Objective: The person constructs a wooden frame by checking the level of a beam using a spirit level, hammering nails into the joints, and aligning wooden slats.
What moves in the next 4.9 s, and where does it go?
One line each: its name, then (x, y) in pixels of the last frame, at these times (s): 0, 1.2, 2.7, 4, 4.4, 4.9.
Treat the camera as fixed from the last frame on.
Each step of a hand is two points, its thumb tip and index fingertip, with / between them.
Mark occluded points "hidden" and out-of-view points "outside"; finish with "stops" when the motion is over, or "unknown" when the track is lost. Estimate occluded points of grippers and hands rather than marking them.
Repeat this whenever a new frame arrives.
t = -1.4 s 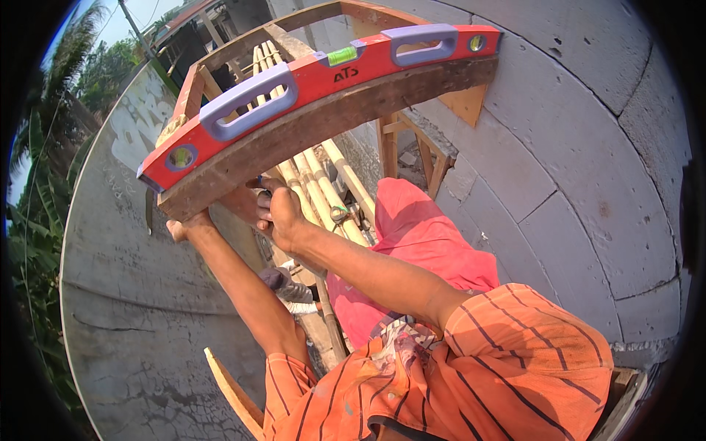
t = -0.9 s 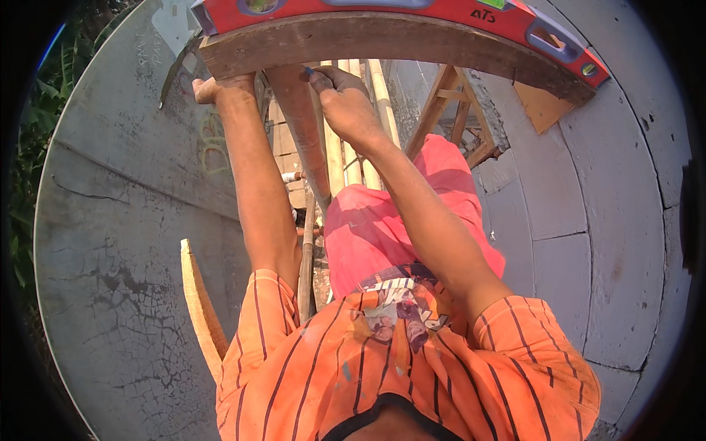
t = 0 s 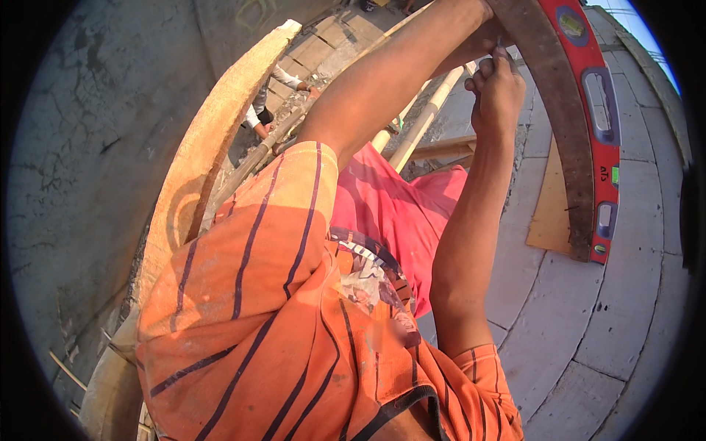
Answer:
blue pencil: (496, 46) (490, 45) outside outside outside outside
right hand: (499, 52)/(477, 47) (484, 52)/(473, 46) outside outside outside outside

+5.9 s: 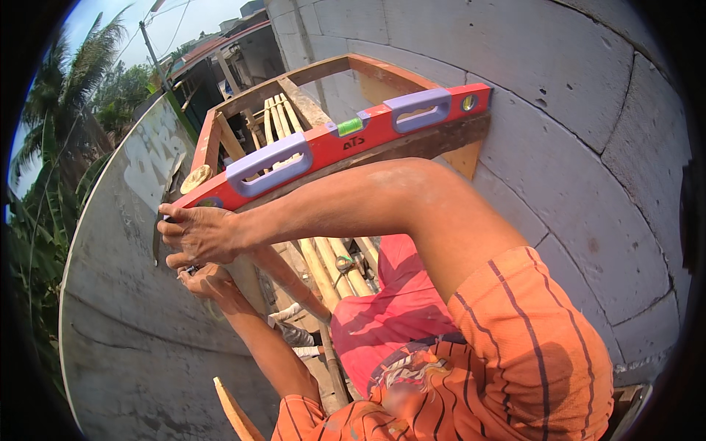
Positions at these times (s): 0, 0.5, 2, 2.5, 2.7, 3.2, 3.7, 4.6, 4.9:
blue pencil: (191, 269) hidden hidden hidden hidden hidden hidden hidden (213, 245)
left hand: (177, 261)/(178, 250) (186, 234)/(188, 224) (213, 235)/(210, 228) (215, 239)/(202, 246) (218, 243)/(207, 249) (221, 238)/(210, 250) (220, 237)/(211, 247) (214, 232)/(206, 243) (217, 241)/(210, 250)
right hand: (196, 257)/(178, 253) (195, 254)/(179, 254) (213, 239)/(174, 251) stops

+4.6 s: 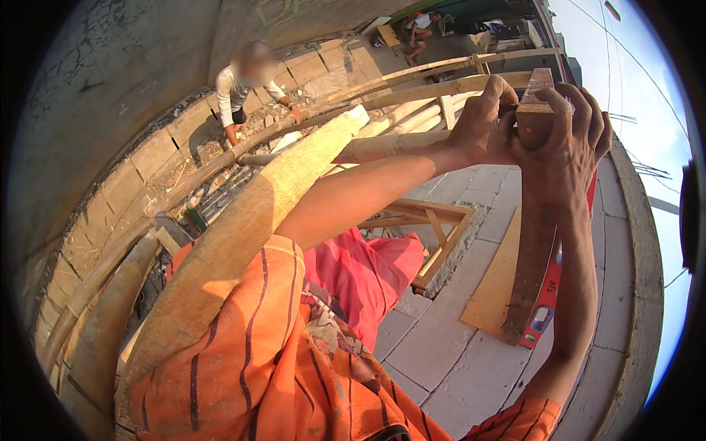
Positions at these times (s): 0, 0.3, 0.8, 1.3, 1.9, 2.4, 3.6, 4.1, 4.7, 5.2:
blue pencil: hidden (504, 113) (505, 113) (502, 109) (444, 128) (419, 222) hidden hidden hidden hidden
thick bamboo pole: (381, 149) (381, 149) (381, 149) (381, 149) (381, 149) (381, 149) (377, 151) (376, 142) (366, 138) (363, 133)
left hand: (516, 120)/(507, 103) (507, 120)/(498, 105) (506, 118)/(499, 102) (504, 116)/(496, 99) (449, 134)/(435, 117) (415, 224)/(413, 211) (451, 163)/(460, 116) (450, 148)/(453, 132) (443, 130)/(445, 112) (446, 131)/(447, 109)
right hand: (525, 130)/(542, 91) (526, 132)/(543, 92) (524, 131)/(543, 92) (525, 135)/(539, 92) (514, 134)/(517, 110) (428, 244)/(436, 232) (539, 316)/(546, 324) (540, 312)/(541, 323) (537, 308)/(540, 321) (541, 314)/(538, 323)

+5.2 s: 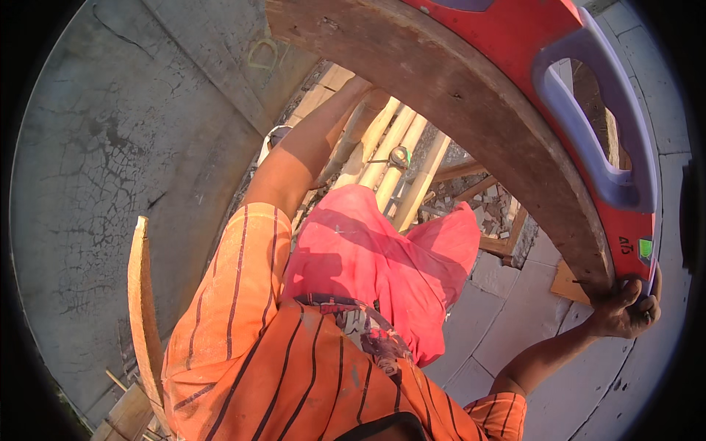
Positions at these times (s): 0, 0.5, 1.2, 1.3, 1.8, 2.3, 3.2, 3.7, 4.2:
red and purple spirit level: (631, 240) (646, 233) (633, 248) (627, 250) (634, 240) (632, 242) (632, 234) stops
blue pencil: hidden hidden hidden hidden hidden hidden (486, 292) (472, 280) (473, 281)
thick bamboo pole: (359, 123) (371, 113) (357, 135) (346, 149) (439, 20) outside (597, 53) (597, 53) hidden
left hand: (416, 70)/(408, 45) (418, 74)/(406, 45) (425, 58)/(413, 29) (432, 56)/(421, 30) (428, 59)/(417, 40) (381, 64)/(377, 56) outside outside outside
right hand: (639, 280)/(640, 291) (650, 282)/(653, 295) (642, 290)/(645, 299) (636, 295)/(641, 306) (623, 284)/(635, 298) (625, 278)/(633, 301) (481, 286)/(497, 288) (467, 276)/(472, 280) (473, 279)/(469, 280)

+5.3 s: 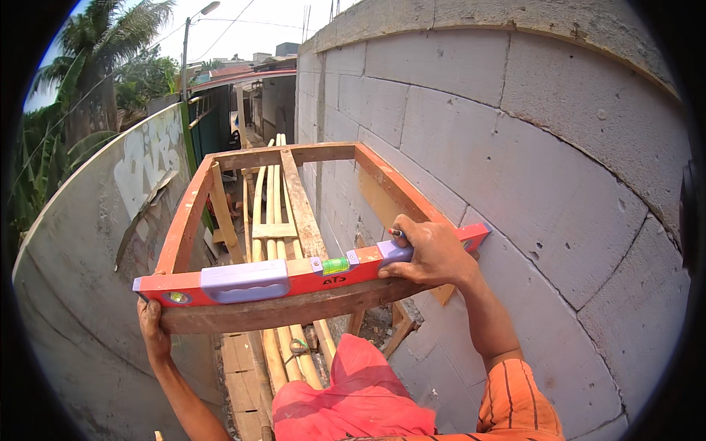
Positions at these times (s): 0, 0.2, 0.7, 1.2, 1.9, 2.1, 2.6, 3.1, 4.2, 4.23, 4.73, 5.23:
red and purple spirit level: (333, 273) (338, 244) (479, 292) (356, 423) (350, 410) (343, 408) (355, 408) (361, 413) (358, 410) stops
blue pencil: (397, 234) (425, 224) hidden hidden (376, 385) (350, 395) (336, 402) hidden hidden hidden hidden hidden
left hand: (150, 302)/(154, 277) (156, 305)/(159, 268) (157, 299)/(158, 265) (158, 296)/(157, 266) (162, 300)/(160, 269) (158, 299)/(157, 266) (208, 440)/(241, 417) (348, 433)/(364, 404) (318, 426)/(316, 425) (314, 428)/(312, 427) stops
right hand: (382, 274)/(399, 237) (393, 253)/(424, 224) (512, 304)/(496, 286) (422, 402)/(435, 398) (366, 403)/(381, 390) (340, 408)/(355, 397) (330, 409)/(337, 399) (329, 410)/(336, 399) (341, 424)/(341, 402) (343, 424)/(342, 403) (330, 418)/(336, 400) (325, 415)/(332, 401)

